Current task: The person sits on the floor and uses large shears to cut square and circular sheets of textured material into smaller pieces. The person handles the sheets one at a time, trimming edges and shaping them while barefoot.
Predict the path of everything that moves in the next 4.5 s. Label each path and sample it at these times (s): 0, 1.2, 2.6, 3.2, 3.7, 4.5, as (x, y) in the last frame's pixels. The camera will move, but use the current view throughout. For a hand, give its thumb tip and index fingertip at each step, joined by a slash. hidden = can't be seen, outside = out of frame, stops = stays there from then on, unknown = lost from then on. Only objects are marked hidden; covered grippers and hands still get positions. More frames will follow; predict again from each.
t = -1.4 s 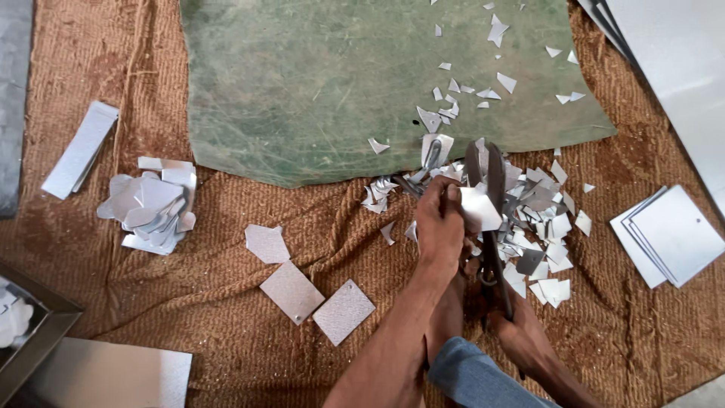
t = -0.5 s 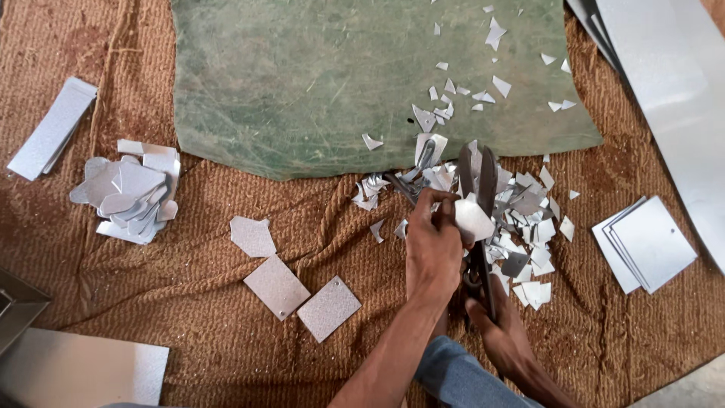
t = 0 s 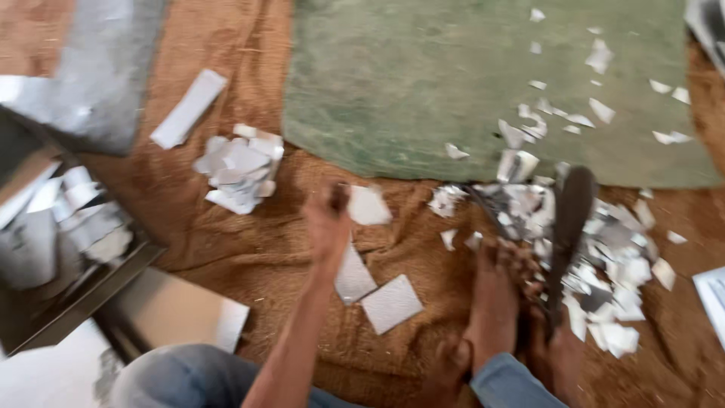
small angular silver sheet piece: (338, 201) (332, 221) stops
textured silver sheet with corner hole: (352, 275) (353, 277) (544, 208) (546, 213) (544, 223) (525, 180)
left hand: (349, 189)/(346, 188) (359, 292)/(341, 238) (525, 214)/(540, 165) (516, 220)/(536, 178) (539, 229)/(533, 215) (530, 180)/(518, 158)
right hand: (537, 310)/(547, 300) (526, 315)/(533, 302) (548, 371)/(542, 315) (540, 339)/(524, 326) (541, 346)/(533, 315) (535, 317)/(534, 308)

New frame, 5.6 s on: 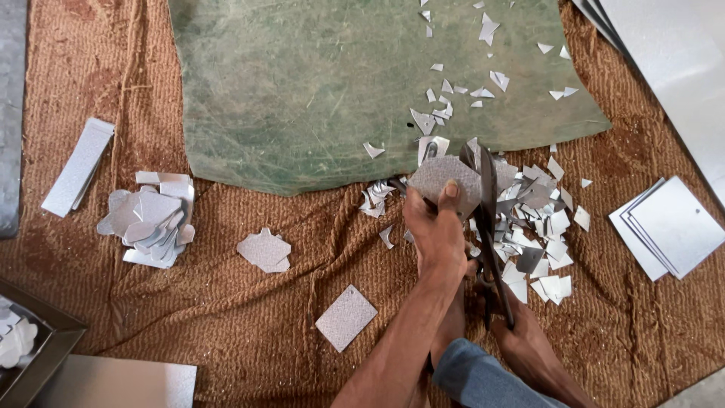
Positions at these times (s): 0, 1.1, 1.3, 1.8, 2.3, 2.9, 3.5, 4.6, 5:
textured silver sheet with corner hole: (446, 186) (449, 205) (449, 205) (424, 196) (448, 167) (454, 167) (457, 169) (459, 194) (462, 194)
left hand: (453, 180)/(444, 184) (459, 209)/(448, 205) (459, 204)/(448, 195) (412, 199)/(407, 181) (452, 164)/(439, 151) (455, 166)/(438, 142) (460, 167)/(444, 136) (458, 204)/(444, 161) (467, 196)/(446, 167)
right hand: (491, 326)/(485, 280) (484, 309)/(489, 283) (480, 292)/(483, 284) (481, 292)/(477, 286) (500, 323)/(499, 284) (501, 338)/(486, 288) (497, 319)/(489, 285) (493, 328)/(482, 265) (489, 308)/(483, 271)

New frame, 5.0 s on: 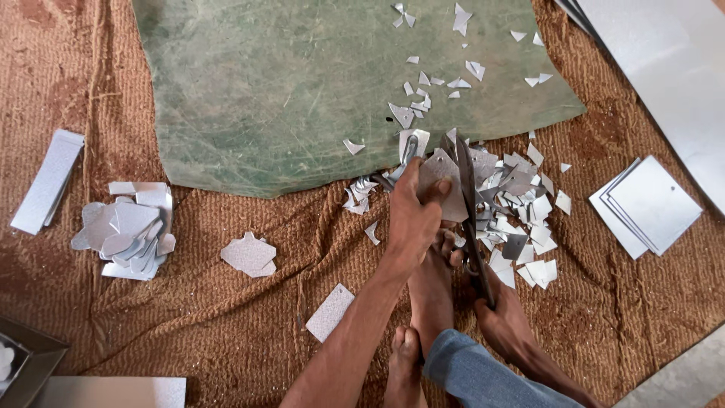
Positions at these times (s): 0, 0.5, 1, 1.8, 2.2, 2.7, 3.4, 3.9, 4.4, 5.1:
textured silver sheet with corner hole: (443, 186) (449, 194) (454, 208) (418, 181) (429, 150) (434, 169) (437, 170) (438, 169) (438, 176) (443, 186)
left hand: (447, 188)/(426, 160) (437, 179)/(445, 182) (439, 200)/(446, 199) (423, 193)/(385, 137) (422, 155)/(418, 135) (446, 180)/(437, 147) (445, 183)/(438, 156) (448, 171)/(439, 143) (437, 176)/(440, 189) (450, 190)/(433, 199)
right hand: (477, 297)/(470, 261) (487, 307)/(469, 284) (488, 314)/(485, 268) (466, 280)/(464, 259) (496, 319)/(486, 271) (493, 327)/(484, 274) (485, 315)/(477, 277) (475, 287)/(467, 289) (474, 284)/(466, 279) (486, 316)/(473, 271)

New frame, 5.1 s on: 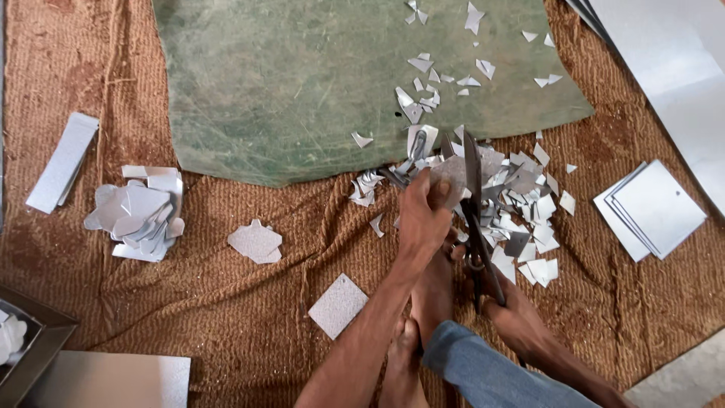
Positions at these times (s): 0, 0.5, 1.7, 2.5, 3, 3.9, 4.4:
large dark metal shears: (473, 219) (472, 216) (478, 211) (477, 203) (478, 215) stops
textured silver sheet with corner hole: (449, 181) (449, 187) (318, 220) (262, 246) stops
textured silver sheet with corner hole: (338, 306) (338, 306) (338, 306) (338, 306) (349, 225) (406, 151) (414, 144)
left hand: (455, 186)/(438, 195) (439, 193)/(444, 196) (316, 224)/(302, 201) (352, 318)/(326, 275) (358, 231)/(354, 217) (399, 176)/(423, 165) (424, 154)/(379, 127)
right hand: (486, 312)/(474, 268) (477, 299)/(469, 248) (469, 271)/(475, 256) (464, 268)/(467, 262) (485, 294)/(479, 270) (486, 301)/(485, 270) (486, 307)/(480, 274)

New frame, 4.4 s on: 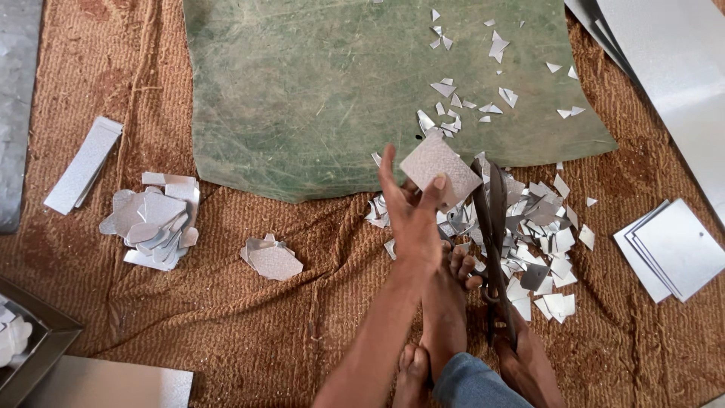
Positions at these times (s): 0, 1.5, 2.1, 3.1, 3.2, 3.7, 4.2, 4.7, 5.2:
textured silver sheet with corner hole: (439, 172) (457, 209) (459, 215) (465, 210) (465, 211) (465, 210) (466, 222) (444, 223) (452, 162)
left hand: (446, 181)/(400, 151) (463, 211)/(442, 200) (468, 219)/(448, 205) (445, 223)/(451, 181) (447, 221)/(449, 177) (460, 215)/(454, 173) (475, 223)/(458, 187) (438, 239)/(452, 181) (442, 157)/(430, 150)
right hand: (496, 338)/(492, 303) (493, 313)/(490, 303) (490, 313)/(490, 302) (506, 369)/(505, 307) (511, 374)/(505, 305) (498, 326)/(489, 296) (499, 334)/(487, 309) (483, 304)/(482, 284) (504, 349)/(504, 301)

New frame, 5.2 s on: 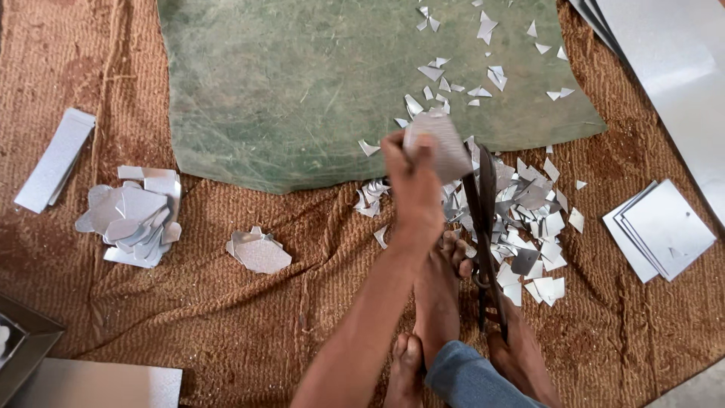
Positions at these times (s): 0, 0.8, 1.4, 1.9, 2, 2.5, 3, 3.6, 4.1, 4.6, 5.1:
textured silver sheet with corner hole: (438, 146) (454, 167) (455, 168) (459, 181) (459, 180) (460, 182) (465, 193) (466, 194) (466, 193) (470, 207) (475, 212)
left hand: (429, 142)/(416, 135) (460, 180)/(448, 151) (455, 181)/(450, 148) (452, 200)/(448, 151) (451, 200)/(455, 156) (452, 172)/(446, 164) (443, 193)/(445, 186) (443, 197)/(455, 174) (449, 190)/(453, 166) (454, 198)/(455, 184) (459, 203)/(458, 197)
right hand: (495, 333)/(494, 286) (497, 349)/(488, 289) (492, 318)/(477, 282) (485, 314)/(470, 296) (491, 313)/(477, 285) (484, 299)/(470, 294) (489, 331)/(481, 291) (489, 333)/(480, 289) (483, 296)/(479, 301) (498, 341)/(504, 289) (490, 313)/(484, 286)

